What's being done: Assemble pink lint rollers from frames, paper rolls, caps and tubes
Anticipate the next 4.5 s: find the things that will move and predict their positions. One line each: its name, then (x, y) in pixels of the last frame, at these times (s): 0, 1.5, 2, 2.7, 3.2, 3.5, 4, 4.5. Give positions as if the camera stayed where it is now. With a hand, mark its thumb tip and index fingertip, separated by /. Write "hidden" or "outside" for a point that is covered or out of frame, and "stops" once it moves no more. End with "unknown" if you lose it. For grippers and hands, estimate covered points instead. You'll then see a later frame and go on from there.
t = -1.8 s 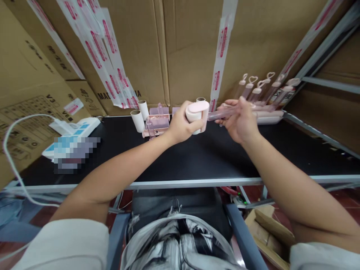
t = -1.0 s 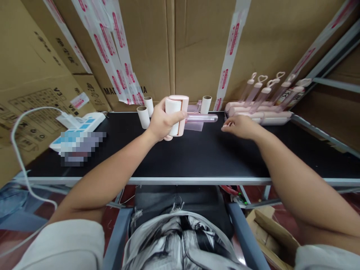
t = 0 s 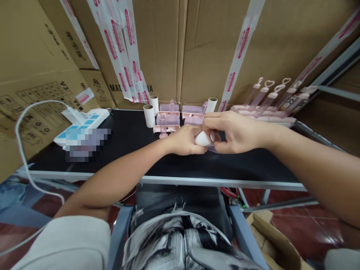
white paper roll: (202, 139) (196, 124) (197, 137) (201, 142) (203, 140) (202, 140) (205, 124) (230, 117)
pink roller frame: (210, 137) (210, 138) (218, 137) (219, 138) (219, 138) (219, 139) (219, 139) (239, 135)
translucent pink handle tube: (213, 149) (229, 142) (236, 141) (236, 142) (237, 143) (237, 143) (238, 142) (254, 144)
round pink end cap: hidden (197, 118) hidden hidden hidden (201, 142) stops
left hand: (204, 150)/(209, 142) (201, 125)/(197, 117) (195, 140)/(194, 135) (197, 147)/(193, 143) (198, 145)/(195, 141) (201, 144)/(194, 140) (200, 128)/(200, 119) (227, 118)/(225, 108)
right hand: (216, 144)/(216, 140) (215, 124)/(213, 122) (221, 123)/(218, 121) (221, 123)/(217, 122) (221, 123)/(218, 122) (220, 123)/(216, 123) (219, 123)/(216, 123) (238, 116)/(241, 115)

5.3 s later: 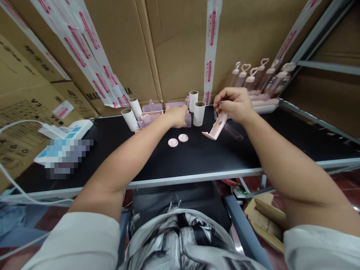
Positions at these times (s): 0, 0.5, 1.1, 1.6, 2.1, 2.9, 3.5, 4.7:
pink roller frame: (218, 125) (217, 125) (192, 119) (179, 121) (185, 130) (180, 131) (180, 131) (177, 132)
translucent pink handle tube: (233, 132) (232, 132) (205, 120) (198, 126) (201, 116) (189, 126) (183, 124) hidden
pink heart-loop cap: hidden hidden (214, 124) (214, 124) (214, 124) (214, 124) (214, 124) (169, 120)
left hand: (185, 126)/(186, 113) (186, 124)/(185, 113) (203, 120)/(203, 120) (178, 127)/(189, 126) (179, 128)/(179, 129) (178, 143)/(175, 135) (175, 144)/(175, 140) (169, 126)/(171, 115)
right hand: (214, 106)/(217, 104) (215, 107)/(216, 105) (206, 118)/(199, 98) (201, 131)/(202, 127) (192, 129)/(203, 123) (181, 132)/(189, 127) (178, 135)/(187, 130) (172, 124)/(173, 127)

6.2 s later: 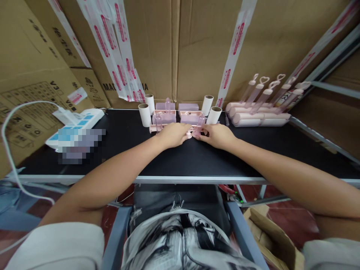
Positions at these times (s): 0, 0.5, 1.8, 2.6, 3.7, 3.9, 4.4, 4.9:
pink roller frame: (196, 130) (195, 130) (186, 134) stops
translucent pink handle tube: (159, 120) (159, 120) (159, 120) (159, 120) (159, 120) (156, 120) (166, 110) (179, 117)
pink heart-loop cap: hidden hidden (169, 132) (169, 132) (169, 132) (170, 131) (192, 116) (197, 121)
left hand: (186, 135)/(190, 129) (190, 132)/(196, 119) (123, 86)/(133, 98) (118, 84)/(136, 99) (163, 125)/(159, 122) (156, 110)/(150, 111) (158, 101)/(151, 102) (172, 109)/(163, 109)
right hand: (197, 136)/(201, 132) (204, 128)/(209, 131) (236, 108)/(238, 107) (227, 110)/(229, 116) (180, 127)/(178, 130) (170, 131)/(171, 130) (184, 121)/(196, 122) (192, 126)/(201, 130)

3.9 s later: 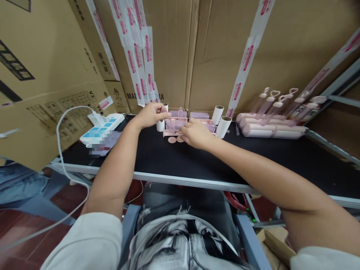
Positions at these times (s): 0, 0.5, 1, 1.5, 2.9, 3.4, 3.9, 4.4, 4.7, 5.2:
translucent pink handle tube: (170, 125) (181, 116) (192, 123) (193, 124) (196, 129) (197, 129) (189, 131) (185, 148) stops
pink heart-loop cap: (181, 137) (203, 123) (208, 128) (209, 127) (207, 129) (209, 129) (200, 136) hidden hidden hidden
left hand: (172, 117)/(166, 117) (175, 109)/(169, 109) (187, 116)/(178, 115) (188, 122)/(183, 120) (197, 132)/(195, 132) (199, 133)/(195, 130) (192, 138)/(188, 132) (173, 105)/(169, 108) (165, 108)/(165, 109) (162, 116)/(161, 111)
right hand: (182, 136)/(183, 135) (196, 127)/(207, 129) (204, 131)/(212, 136) (202, 131)/(207, 128) (204, 130)/(202, 129) (207, 128)/(206, 129) (196, 137)/(196, 133) (195, 151)/(189, 146) (193, 153)/(188, 149) (191, 154)/(186, 147)

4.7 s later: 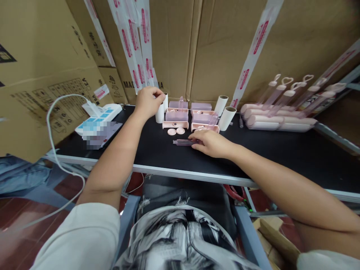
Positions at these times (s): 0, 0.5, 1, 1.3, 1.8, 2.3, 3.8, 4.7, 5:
round pink end cap: (181, 130) (181, 130) (184, 127) (185, 124) (189, 121) (203, 118) (207, 116) (225, 108) (234, 101)
white paper roll: (160, 114) (160, 114) (160, 114) (160, 114) (160, 114) hidden (191, 107) (205, 104) (214, 98)
left hand: (163, 97)/(163, 98) (161, 106)/(159, 101) (179, 132)/(180, 134) (181, 131)/(182, 132) (186, 123)/(185, 125) (185, 104)/(186, 106) (181, 94)/(180, 99) (184, 101)/(178, 111) (173, 134)/(170, 134)
right hand: (193, 145)/(188, 141) (191, 147)/(186, 140) (191, 142)/(187, 137) (192, 137)/(189, 133) (193, 132)/(193, 120) (200, 124)/(200, 111) (199, 123)/(207, 111) (214, 112)/(224, 114) (225, 104)/(232, 109)

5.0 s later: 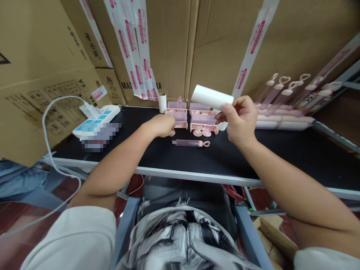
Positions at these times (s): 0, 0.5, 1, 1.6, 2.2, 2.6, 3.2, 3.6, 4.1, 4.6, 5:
round pink end cap: (233, 101) (231, 104) (225, 108) (217, 111) (197, 146) (215, 136) (215, 132) (224, 128) (229, 111) (230, 106) (222, 110)
round pink end cap: (172, 133) (177, 114) (180, 104) (180, 104) (193, 110) hidden hidden hidden (187, 126) (189, 123) (185, 128)
white paper roll: (213, 98) (209, 102) (205, 106) (198, 108) (196, 129) (215, 116) (215, 114) (219, 114) (208, 117) (209, 114) (204, 119)
pink roller frame: (179, 125) (179, 125) (179, 125) (179, 125) (179, 125) (178, 125) (177, 128) (176, 115) (183, 100) (186, 107) (183, 109)
left hand: (172, 135)/(169, 135) (180, 118)/(175, 119) (182, 99)/(173, 100) (186, 102)/(178, 106) (196, 110)/(189, 113) (174, 124)/(172, 125) (175, 129)/(169, 128) (176, 122)/(173, 122) (185, 104)/(185, 110) (192, 102)/(188, 109) (189, 98)/(192, 96)
right hand: (223, 104)/(231, 108) (222, 106)/(229, 109) (215, 111)/(224, 115) (207, 118)/(217, 118) (194, 154)/(195, 114) (207, 146)/(219, 104) (209, 141)/(217, 102) (221, 135)/(218, 100) (229, 104)/(194, 117) (227, 103)/(192, 116) (223, 102)/(189, 118)

